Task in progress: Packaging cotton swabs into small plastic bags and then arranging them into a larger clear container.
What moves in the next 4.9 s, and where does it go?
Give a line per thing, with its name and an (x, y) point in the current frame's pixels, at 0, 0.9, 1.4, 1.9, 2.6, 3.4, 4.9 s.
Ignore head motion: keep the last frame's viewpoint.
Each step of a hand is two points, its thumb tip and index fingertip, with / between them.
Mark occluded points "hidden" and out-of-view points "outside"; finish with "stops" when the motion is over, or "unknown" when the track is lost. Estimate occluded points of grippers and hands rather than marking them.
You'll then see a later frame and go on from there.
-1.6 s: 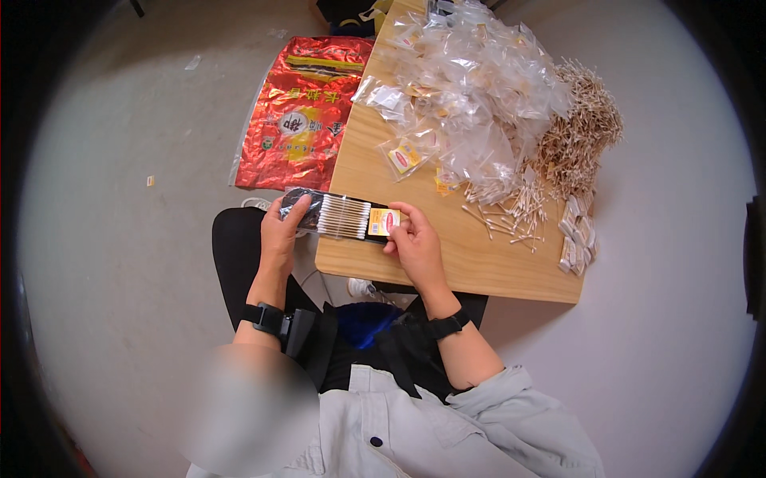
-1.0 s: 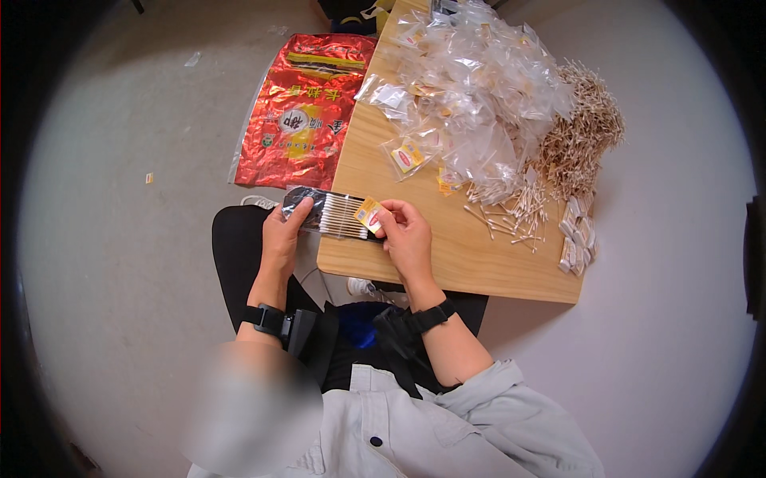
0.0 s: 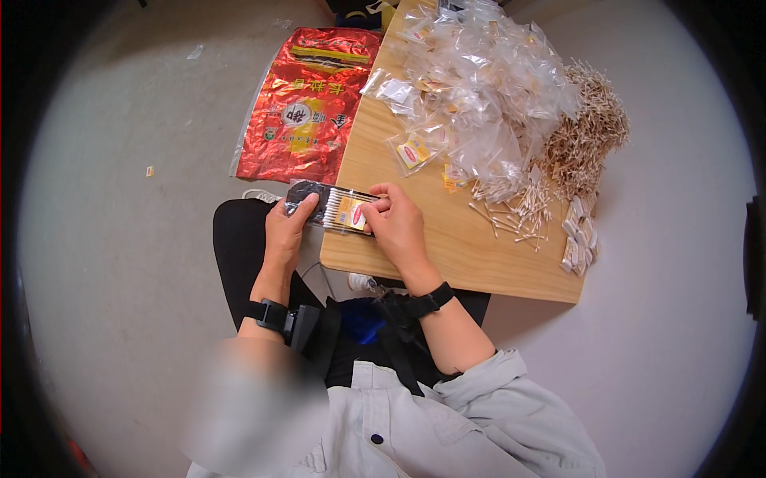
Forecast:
yellow and pink label card: (352, 214) (338, 211) (332, 210) stops
small clear plastic bag: (322, 206) (318, 210) (307, 207) (319, 205) stops
left hand: (314, 195)/(314, 194) (304, 183)/(309, 188) (292, 183)/(294, 188) (431, 263)/(447, 225) (444, 278)/(456, 234) (447, 285)/(459, 241) (434, 289)/(454, 234)
right hand: (362, 206)/(370, 193) (367, 194)/(375, 171) (360, 193)/(376, 170) (462, 227)/(470, 218) (498, 225)/(506, 217) (474, 220)/(478, 216) (486, 200)/(499, 197)

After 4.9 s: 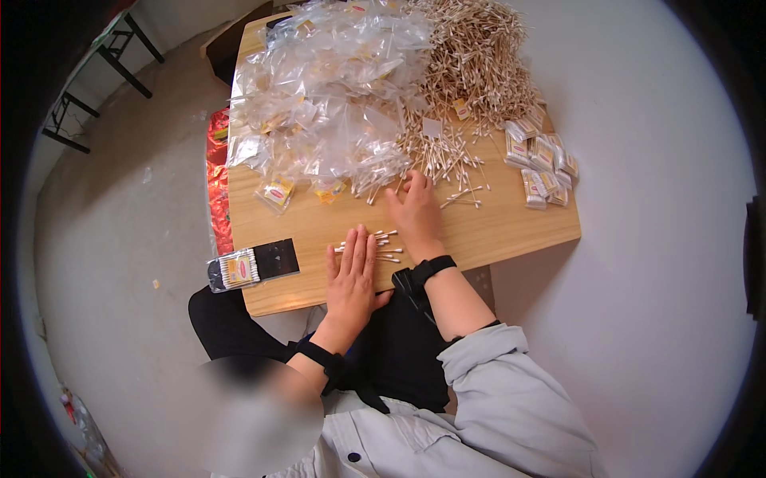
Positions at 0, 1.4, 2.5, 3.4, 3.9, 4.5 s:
right hand: (392, 185)/(407, 174) (378, 224)/(381, 216) (403, 228)/(400, 217) (391, 219)/(391, 215) (383, 245)/(385, 242) (384, 234)/(387, 231)

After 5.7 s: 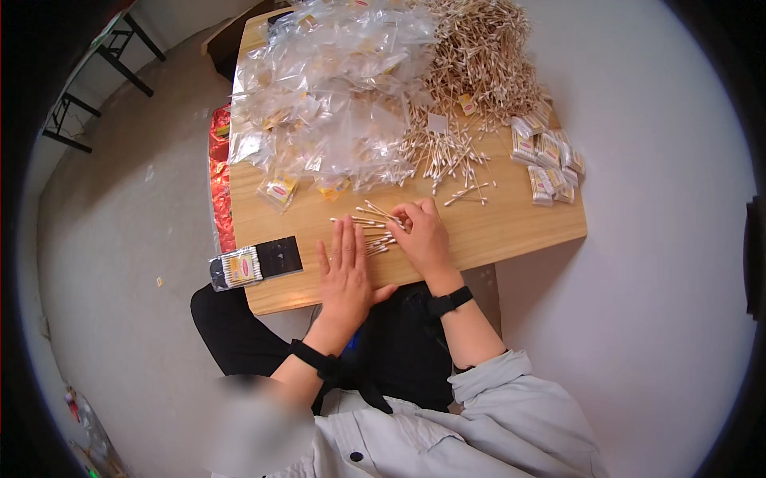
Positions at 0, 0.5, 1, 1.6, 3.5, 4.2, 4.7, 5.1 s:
row of cotton swabs: (370, 235) (372, 235) (375, 241) (375, 239) (364, 246) (365, 248) (359, 245) (341, 249)
left hand: (395, 288)/(355, 226) (398, 279)/(360, 221) (397, 279)/(365, 224) (396, 282)/(364, 225) (382, 283)/(341, 228) (383, 292)/(351, 236) (368, 277)/(335, 229) (361, 278)/(327, 228)
right hand: (391, 222)/(396, 215) (391, 225)/(392, 221) (405, 216)/(405, 212) (398, 217)/(396, 211) (406, 216)/(389, 199) (388, 235)/(394, 210) (391, 215)/(381, 196) (361, 223)/(354, 205)

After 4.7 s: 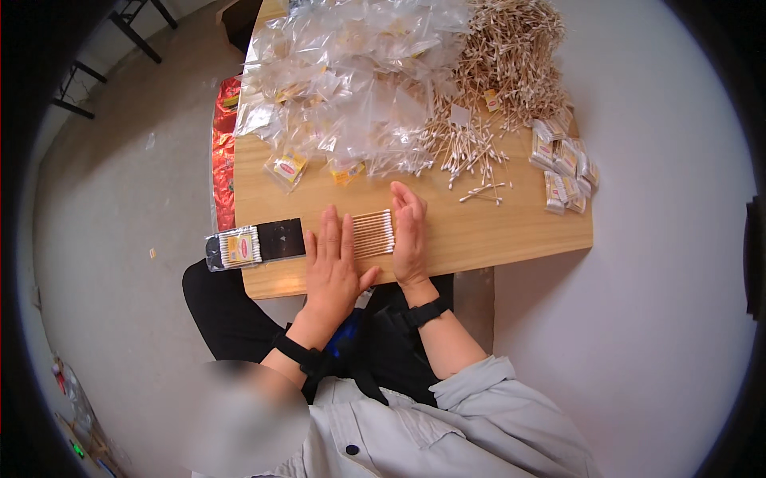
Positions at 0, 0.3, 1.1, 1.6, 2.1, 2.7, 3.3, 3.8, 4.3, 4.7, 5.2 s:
row of cotton swabs: (369, 234) (349, 236) (348, 234) (320, 231) (311, 232) (299, 237) (298, 236) (298, 236) (291, 235) stops
single cotton swab: hidden hidden (366, 194) (386, 187) stops
left hand: (373, 267)/(344, 215) (366, 268)/(336, 213) (369, 269)/(336, 211) (342, 266)/(304, 210) (331, 262)/(294, 211) (321, 262)/(274, 218) (303, 253)/(281, 215) (326, 264)/(286, 217) (285, 248)/(267, 217) (279, 229)/(287, 219) (276, 227)/(276, 225)
right hand: (407, 207)/(396, 186) (374, 212)/(367, 191) (386, 202)/(387, 193) (338, 210)/(335, 198) (324, 203)/(324, 184) (314, 208)/(309, 179) (314, 206)/(307, 179) (309, 219)/(300, 199) (311, 201)/(310, 173) (304, 204)/(306, 173) (306, 200)/(302, 172)

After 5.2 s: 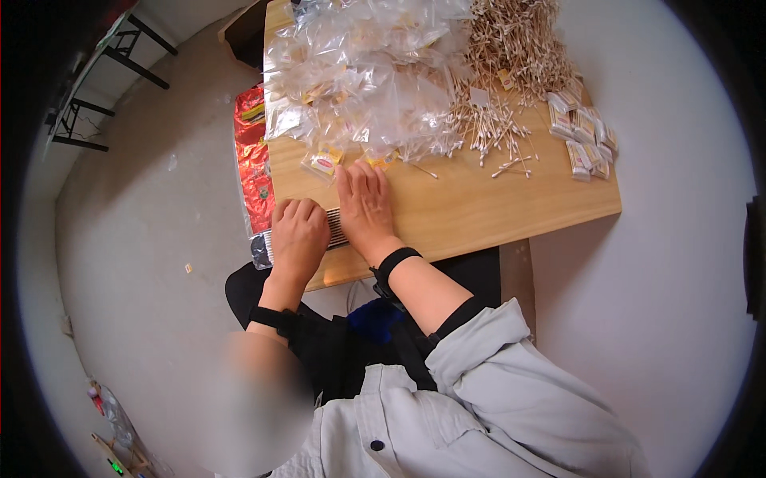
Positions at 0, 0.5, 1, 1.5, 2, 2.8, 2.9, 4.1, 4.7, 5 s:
row of cotton swabs: (335, 227) (333, 228) (339, 226) (342, 226) (348, 224) (338, 229) (338, 229) (354, 227) (349, 228) (344, 229)
left hand: (321, 219)/(321, 216) (218, 258)/(200, 240) (356, 242)/(336, 205) (360, 241)/(341, 205) (377, 249)/(341, 207) (310, 214)/(262, 175) (306, 211)/(259, 174) (378, 257)/(336, 213) (376, 261)/(334, 214) (372, 265)/(335, 216)
right hand: (347, 192)/(341, 165) (349, 193)/(343, 166) (345, 199)/(345, 166) (351, 198)/(347, 166) (363, 190)/(363, 162) (355, 189)/(349, 163) (355, 189)/(350, 162) (378, 182)/(383, 160) (369, 202)/(373, 171) (353, 195)/(346, 165)

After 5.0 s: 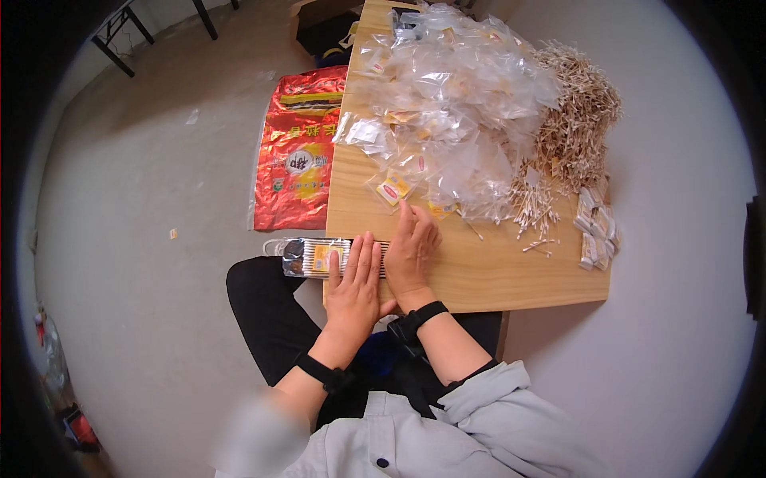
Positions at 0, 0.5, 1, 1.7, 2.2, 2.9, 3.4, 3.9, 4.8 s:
row of cotton swabs: (378, 258) (372, 258) (376, 257) (377, 260) (372, 257) (374, 260) (359, 259) (360, 259) (333, 259)
left hand: (392, 299)/(375, 243) (301, 242)/(276, 235) (349, 267)/(303, 222) unknown
right hand: (398, 229)/(405, 199) (400, 228)/(399, 200) (406, 229)/(403, 199) (402, 232)/(401, 201) (400, 226)/(401, 198) (400, 230)/(399, 202) (378, 228)/(378, 200) (400, 239)/(406, 218) (350, 246)/(358, 225)

